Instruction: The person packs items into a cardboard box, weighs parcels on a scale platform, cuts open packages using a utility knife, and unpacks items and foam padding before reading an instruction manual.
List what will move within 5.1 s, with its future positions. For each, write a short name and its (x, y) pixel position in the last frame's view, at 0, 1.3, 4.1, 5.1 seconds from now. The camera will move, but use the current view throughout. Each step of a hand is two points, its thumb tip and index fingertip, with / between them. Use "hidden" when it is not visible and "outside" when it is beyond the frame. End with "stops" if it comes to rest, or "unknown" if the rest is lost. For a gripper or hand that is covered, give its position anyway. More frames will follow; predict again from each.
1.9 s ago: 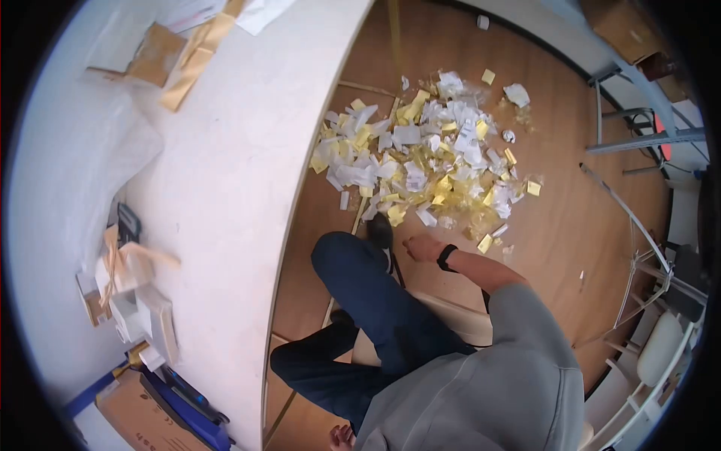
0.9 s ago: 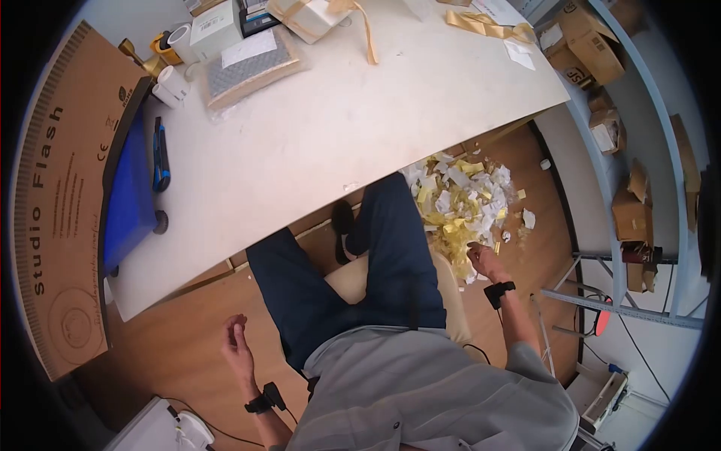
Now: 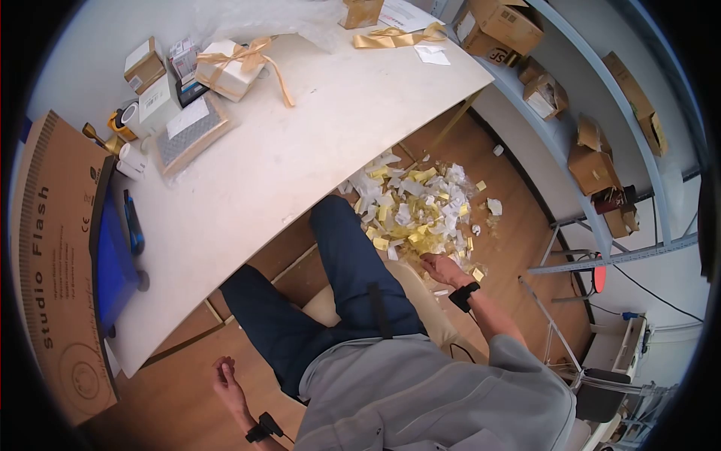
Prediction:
white gift box with gold bow: (230, 68) (230, 68) (230, 68) (221, 232)
left hand: (224, 365)/(225, 359) (251, 377)/(252, 377) unknown
right hand: (422, 265)/(422, 260) (364, 261)/(367, 257) unknown

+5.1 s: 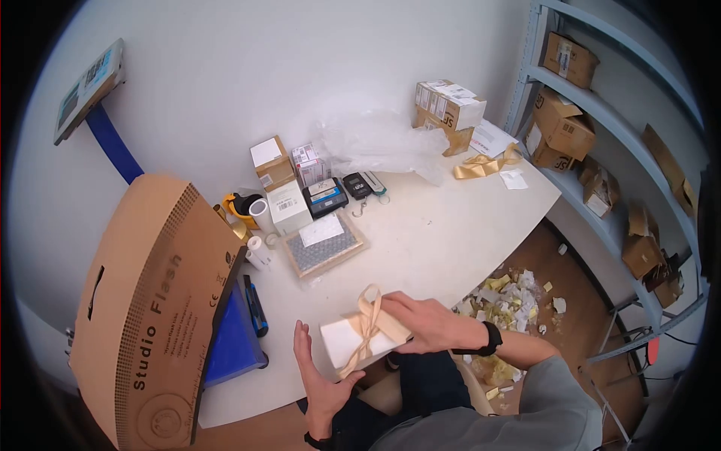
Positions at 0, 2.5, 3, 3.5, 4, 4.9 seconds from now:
white gift box with gold bow: (363, 336) hidden hidden (299, 338) stops
wide cardboard parcel with shipping labels: (449, 105) hidden hidden (449, 152) (410, 286) (410, 286)
clear bubble wrap sheet: (381, 143) (381, 143) (381, 143) (381, 143) (381, 143) (491, 190)

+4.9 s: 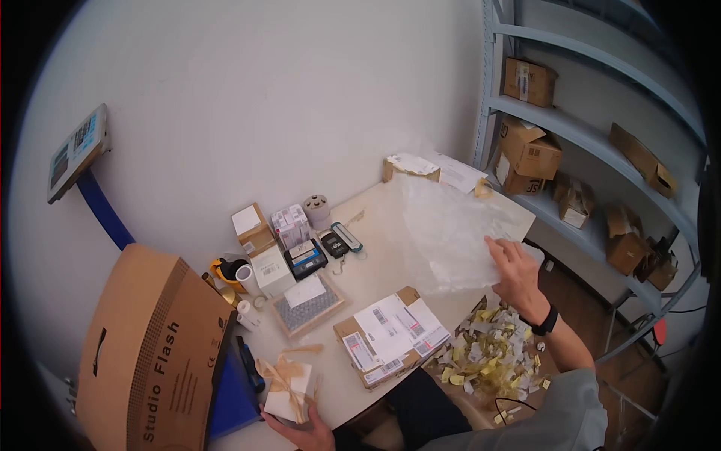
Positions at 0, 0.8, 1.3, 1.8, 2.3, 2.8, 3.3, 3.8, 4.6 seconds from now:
wide cardboard parcel with shipping labels: (392, 336) (378, 334) stops
narrow taped cardboard parcel with white labels: (411, 169) (411, 169) (408, 172) (410, 156) (371, 388) (332, 409) (326, 423) (325, 449) hidden
clear bubble wrap sheet: (456, 237) (444, 266) (444, 266) (444, 266) (444, 266) (444, 266) (444, 266) (444, 266) (452, 147)
left hand: (312, 405)/(261, 410) (376, 384)/(363, 366) (367, 391)/(347, 376) (369, 389)/(342, 375) (368, 418)/(303, 390) (294, 437)/(300, 403) outside/(295, 417) outside unknown
right hand: (497, 269)/(488, 237) (436, 181)/(443, 169) (412, 184)/(430, 161) (438, 186)/(439, 144) (422, 408)/(428, 360) (399, 292)/(394, 272) outside/(361, 398) (418, 387)/(421, 344) (466, 170)/(457, 151)

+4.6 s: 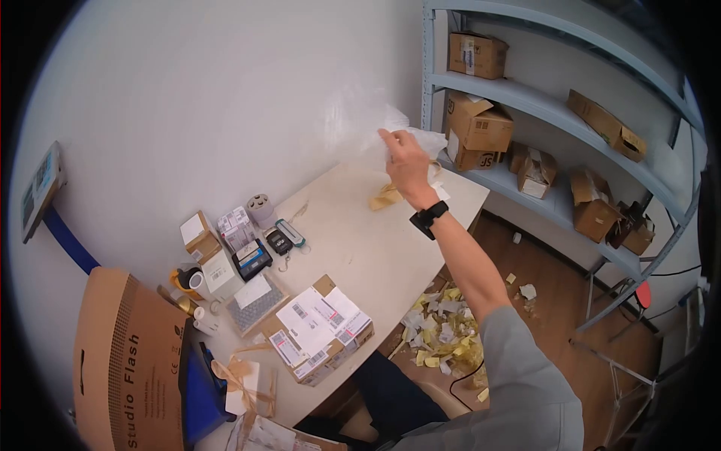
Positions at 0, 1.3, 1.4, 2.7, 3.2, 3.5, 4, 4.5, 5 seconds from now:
white gift box with gold bow: (248, 386) (248, 386) (248, 386) (248, 386) (248, 386) (248, 386) (248, 386) (248, 386) (257, 353)
wide cardboard parcel with shipping labels: (318, 328) (318, 328) (318, 328) (318, 338) (317, 343) (304, 344) (309, 311) stops
narrow taped cardboard parcel with white labels: hidden hidden hidden (270, 448) (274, 450) (277, 428) (286, 416) (396, 286) (358, 265)
clear bubble wrap sheet: (377, 130) (345, 182) stops
loose gold ribbon: (385, 198) (369, 211) (361, 214) (334, 207) stops
small white paper slip: (439, 192) (385, 201) (374, 202) hidden hidden hidden hidden hidden hidden
right hand: (392, 152)/(380, 133) (366, 213)/(370, 209) (356, 214)/(358, 209) (332, 313)/(329, 293) (338, 319)/(343, 300) (338, 343)/(333, 312) (361, 301)/(371, 270) (440, 315)/(424, 288) (389, 262)/(397, 267)

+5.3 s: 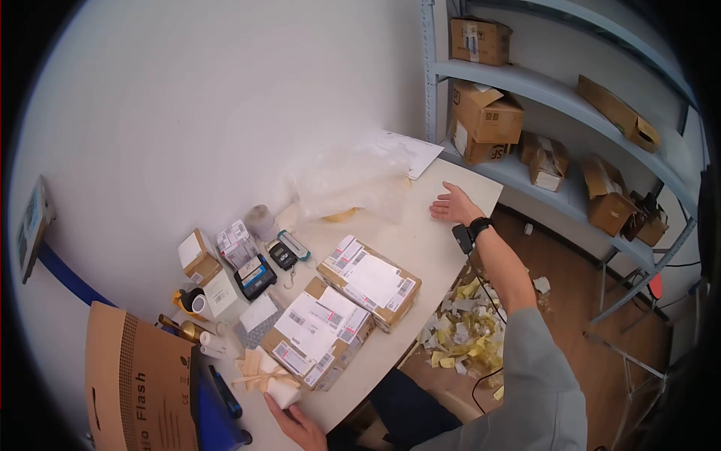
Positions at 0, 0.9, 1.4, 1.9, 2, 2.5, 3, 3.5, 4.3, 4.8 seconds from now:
narrow taped cardboard parcel with white labels: (370, 282) (370, 282) (370, 282) (370, 282) (370, 282) (367, 284) (367, 281) (369, 280) (386, 265) (374, 282)
white SF document envelope: (410, 152) (417, 125) (455, 222) stops
right hand: (438, 183)/(436, 197) (437, 133)/(435, 136) (488, 264)/(484, 257) (414, 312)/(427, 265) (392, 327)/(402, 276) (380, 334)/(396, 287) (388, 331)/(428, 284) (383, 331)/(420, 286) (432, 264)/(430, 265) (400, 323)/(410, 263)

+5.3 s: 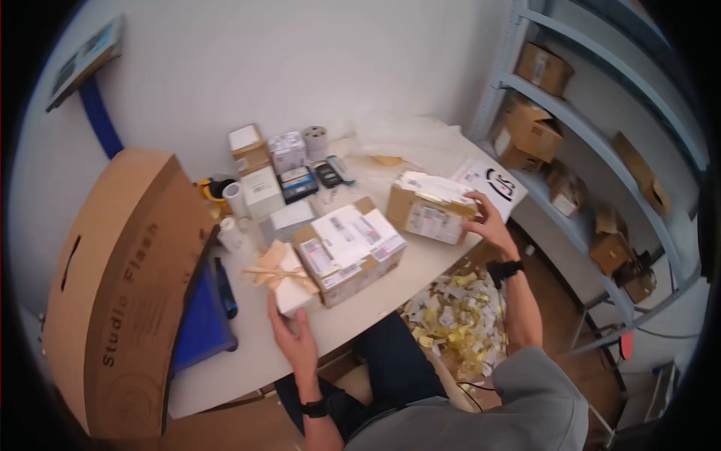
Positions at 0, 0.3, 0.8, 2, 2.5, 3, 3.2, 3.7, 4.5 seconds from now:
large Studio Flash cardboard box: (126, 291) (126, 291) (123, 294) (131, 290) (119, 300) (144, 264) (188, 221) (371, 200) (493, 217)
left hand: (299, 309)/(272, 293) (304, 316)/(265, 297) outside/(113, 434) (110, 419)/(116, 398) (92, 369)/(105, 352) (168, 300)/(189, 291) (189, 274)/(212, 265) (267, 182)/(288, 180) (381, 103)/(388, 108)
right hand: (460, 227)/(465, 197) (454, 238)/(462, 204) (293, 138)/(289, 148) (184, 185)/(195, 197) (169, 169)/(175, 193) (249, 199)/(224, 236) (411, 170)/(340, 213) (549, 246)/(525, 235) (596, 259)/(583, 238)

